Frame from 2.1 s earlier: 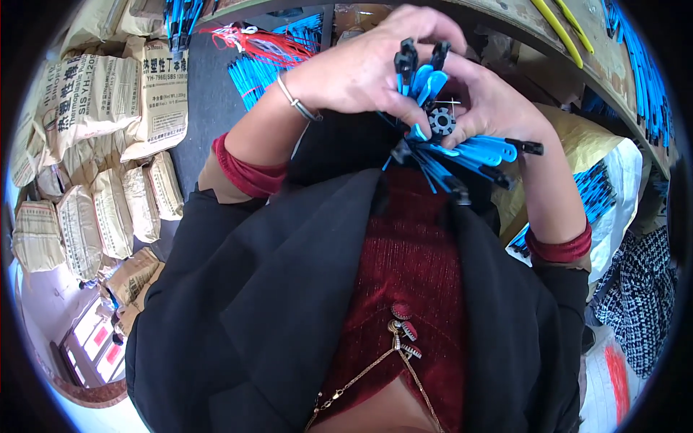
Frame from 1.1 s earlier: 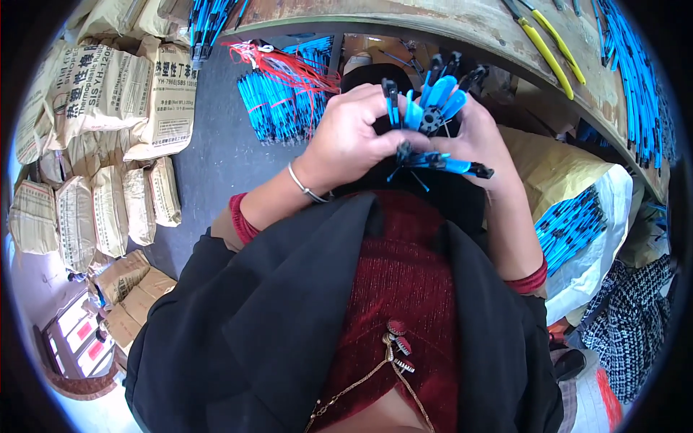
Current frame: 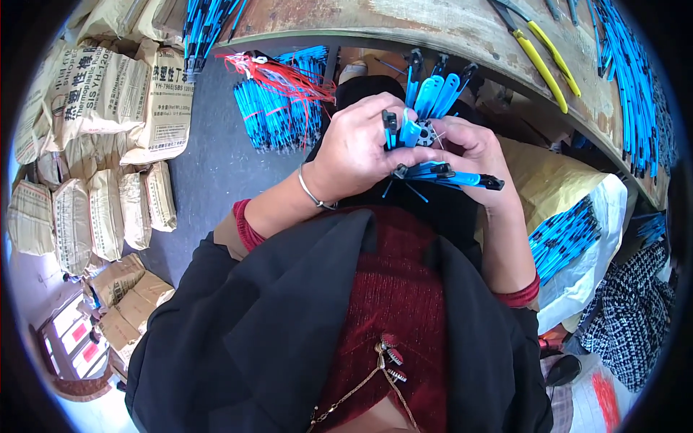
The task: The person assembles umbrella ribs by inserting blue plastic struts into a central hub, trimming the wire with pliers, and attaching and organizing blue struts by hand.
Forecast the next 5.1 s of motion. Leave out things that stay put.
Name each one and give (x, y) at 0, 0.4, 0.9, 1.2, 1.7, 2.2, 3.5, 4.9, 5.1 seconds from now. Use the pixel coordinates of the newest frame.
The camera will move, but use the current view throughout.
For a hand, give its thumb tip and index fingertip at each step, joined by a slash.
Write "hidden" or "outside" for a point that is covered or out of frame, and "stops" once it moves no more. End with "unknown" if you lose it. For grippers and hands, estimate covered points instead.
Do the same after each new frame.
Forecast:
blue umbrella rib assembly with gray hub: (424, 134) (423, 136) (419, 135) (427, 132) (426, 132) (429, 134) (425, 136) (418, 151) (430, 179)
yellow-handled pliers: (533, 45) (533, 45) (533, 45) (533, 45) (533, 45) (533, 45) (533, 45) (470, 190) (463, 220)
left hand: (422, 154)/(411, 126) (423, 160)/(414, 129) (422, 156)/(421, 130) (431, 143)/(417, 102) (440, 149)/(433, 109) (431, 153)/(435, 113) (433, 153)/(435, 143) (426, 190)/(437, 151) (423, 215)/(444, 183)
right hand: (423, 156)/(425, 134) (422, 158)/(419, 134) (424, 157)/(426, 144) (431, 153)/(434, 142) (432, 144)/(444, 134) (446, 147)/(447, 127) (551, 44)/(567, 26) (491, 210)/(486, 177) (468, 268)/(449, 236)

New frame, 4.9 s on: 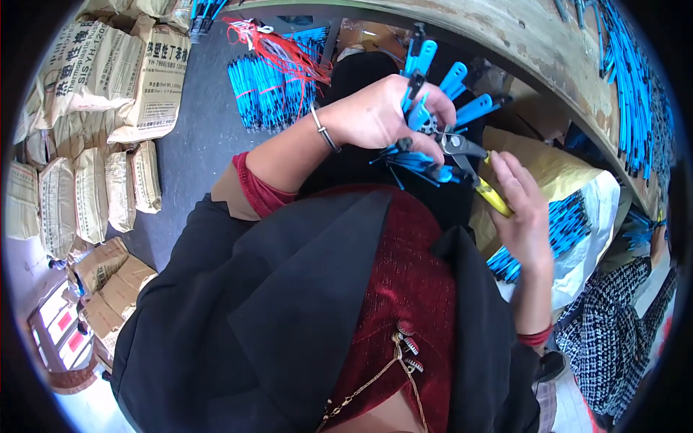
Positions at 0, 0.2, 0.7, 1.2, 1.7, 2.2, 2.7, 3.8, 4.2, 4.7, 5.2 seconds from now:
blue umbrella rib assembly with gray hub: (429, 126) (441, 154) (434, 135) (438, 128) (440, 124) (435, 125) (435, 128) outside outside outside outside
yellow-handled pliers: (478, 170) (466, 202) (461, 190) (473, 182) (480, 165) (471, 168) (486, 169) (618, 136) (600, 66) (593, 29) (600, 30)
left hand: (435, 165)/(448, 128) (432, 189)/(454, 160) (431, 171)/(449, 147) (440, 166)/(455, 137) (450, 163)/(458, 130) (443, 166)/(450, 135) (441, 166)/(455, 135) outside unknown
right hand: (494, 194)/(494, 159) (469, 251)/(450, 217) (468, 239)/(453, 202) (477, 228)/(462, 199) (484, 205)/(486, 148) (478, 193)/(471, 158) (516, 194)/(500, 157) (567, 156)/(564, 144) (558, 113)/(564, 91) (548, 81)/(555, 56) (566, 53)/(574, 40)

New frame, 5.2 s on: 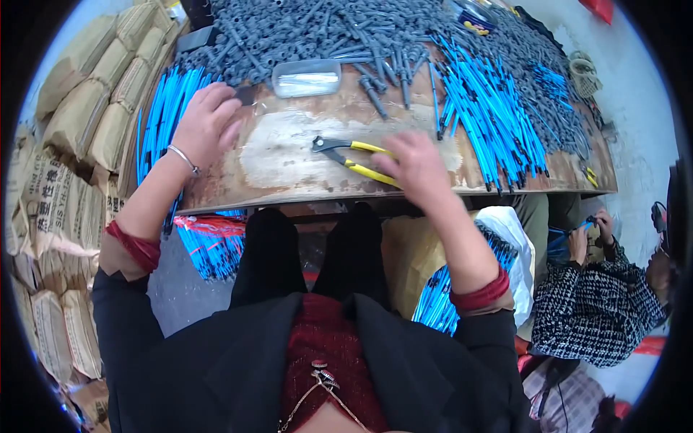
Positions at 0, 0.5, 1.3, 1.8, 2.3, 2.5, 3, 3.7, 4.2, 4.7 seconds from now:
yellow-handled pliers: (355, 156) (370, 148) stops
bunch of blue struts with black tips: hidden hidden hidden (472, 118) (356, 166) (347, 164) (332, 174) (342, 166) (344, 164) (326, 170)
left hand: (238, 121)/(240, 106) (386, 209)/(400, 176) (357, 174)/(357, 154) (344, 155)/(347, 144) (335, 120)/(351, 112) (337, 140)/(349, 131) (324, 159)/(334, 149) (322, 137)/(334, 129) (333, 147)/(341, 137) (306, 135)/(319, 129)
right hand: (390, 151)/(393, 133) (475, 129)/(477, 126) (457, 104)/(462, 104) (459, 87)/(465, 81) (384, 161)/(382, 159) (466, 109)/(468, 107) (466, 122)/(467, 120) (363, 173)/(370, 167) (466, 101)/(467, 100) (458, 114)/(460, 113)

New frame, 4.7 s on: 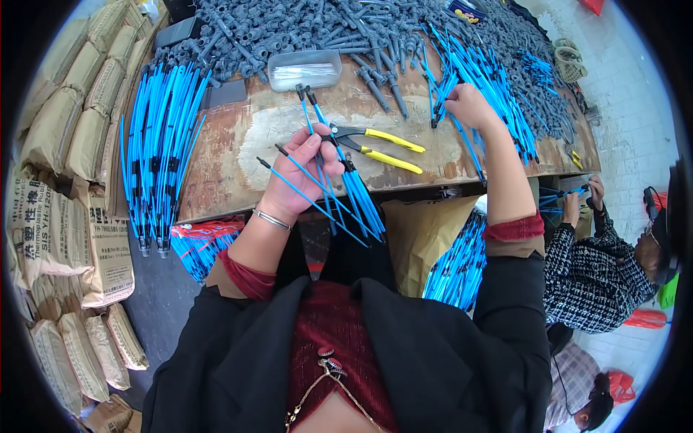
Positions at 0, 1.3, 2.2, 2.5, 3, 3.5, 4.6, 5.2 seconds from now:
bunch of blue struts with black tips: (334, 169) (353, 160) (327, 176) (326, 173) (312, 179) (309, 187) (308, 198) (294, 184)
left hand: (311, 134)/(324, 127) (335, 129)/(350, 126) (323, 148)/(335, 146) (318, 148)/(331, 143) (299, 141)/(308, 133) (292, 120)/(301, 119) (281, 129)/(293, 129) (264, 126)/(270, 124)
right hand: (452, 104)/(453, 102) (406, 158)/(404, 165) (470, 87)/(478, 85) (435, 118)/(443, 108) (439, 75)/(442, 74) (352, 173)/(361, 172) (416, 77)/(414, 76) (435, 88)/(433, 88)

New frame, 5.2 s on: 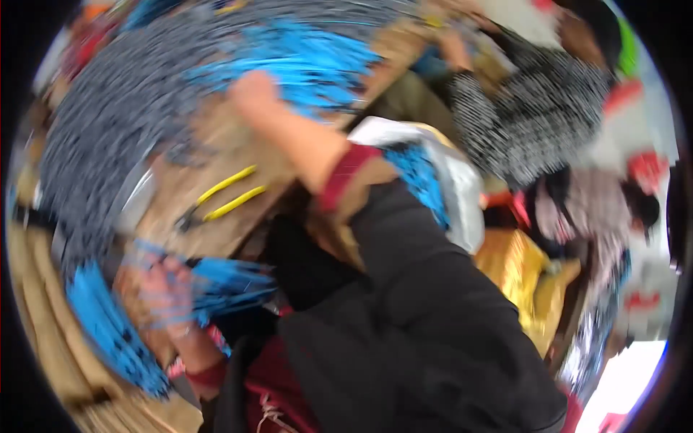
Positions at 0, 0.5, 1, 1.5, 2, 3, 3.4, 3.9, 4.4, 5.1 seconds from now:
bunch of blue struts with black tips: (200, 284) (196, 279) (194, 279) (193, 278) (194, 277) (187, 280) (186, 278) (185, 285) (177, 281) (177, 293)
left hand: (144, 269)/(148, 262) (172, 269)/(174, 258) (180, 274)/(184, 261) (179, 273)/(183, 259) (180, 270)/(184, 257) (170, 280)/(167, 265) (165, 274)/(161, 259) (160, 267)/(161, 255) (157, 275)/(156, 259) (162, 279)/(158, 265)
right hand: (232, 100)/(233, 100) (234, 94)/(238, 88) (229, 65)/(233, 60) (236, 73)/(239, 65) (221, 71)/(227, 67) (222, 89)/(231, 80) (238, 69)/(248, 61) (177, 230)/(175, 226) (210, 159)/(215, 148) (221, 41)/(227, 32)

